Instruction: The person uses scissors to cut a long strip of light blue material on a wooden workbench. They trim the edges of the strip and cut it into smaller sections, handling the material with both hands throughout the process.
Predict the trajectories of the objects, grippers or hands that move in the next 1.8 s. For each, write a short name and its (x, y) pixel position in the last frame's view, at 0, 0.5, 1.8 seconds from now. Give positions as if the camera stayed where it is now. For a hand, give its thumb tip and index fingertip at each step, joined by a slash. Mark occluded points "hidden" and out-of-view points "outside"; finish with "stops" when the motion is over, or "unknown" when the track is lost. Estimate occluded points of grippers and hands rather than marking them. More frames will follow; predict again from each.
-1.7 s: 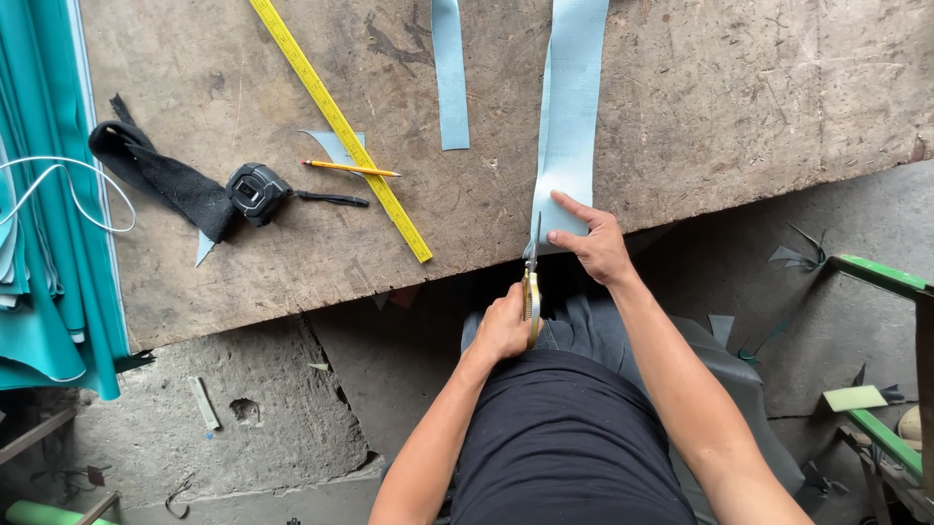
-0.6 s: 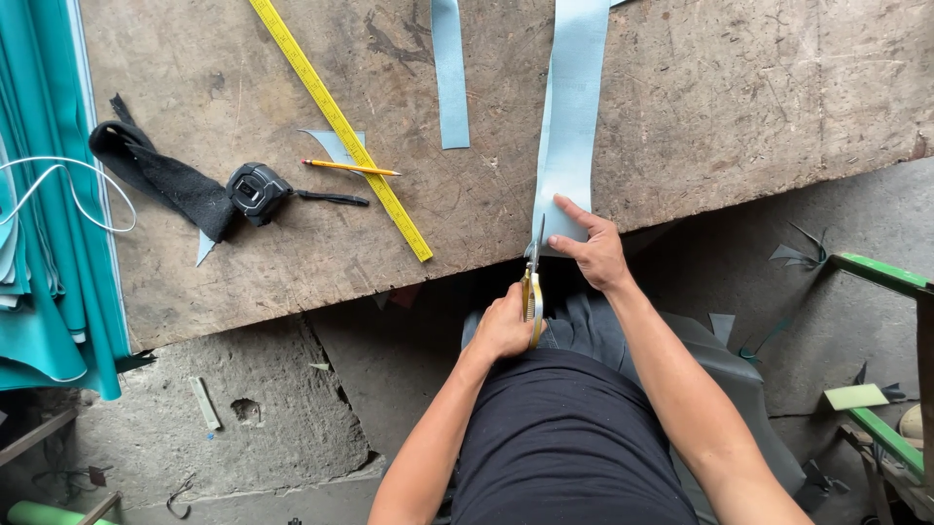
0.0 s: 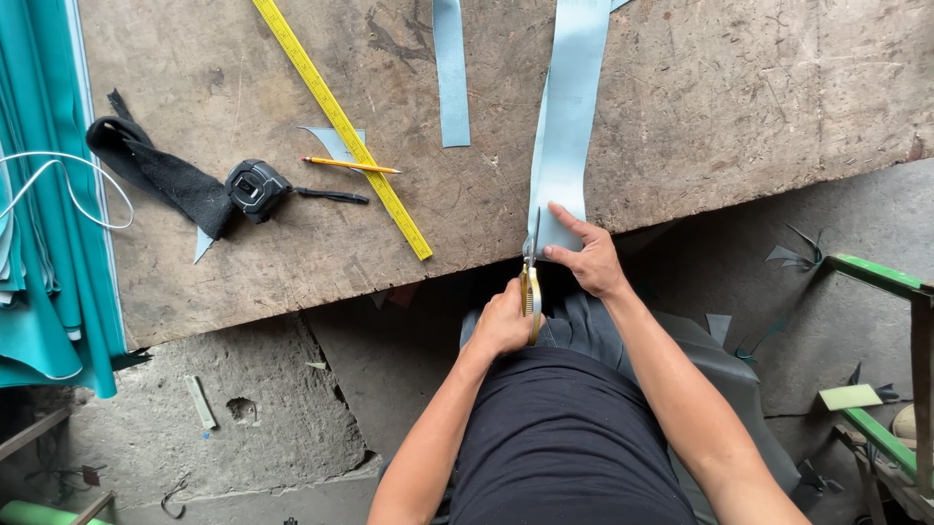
scissors with yellow handles: (531, 277) (533, 277) (502, 257)
left hand: (538, 320)/(526, 296) (539, 319)/(529, 300) (535, 296)/(517, 266)
right hand: (538, 251)/(549, 206) (539, 257)/(549, 212) (548, 268)/(558, 219)

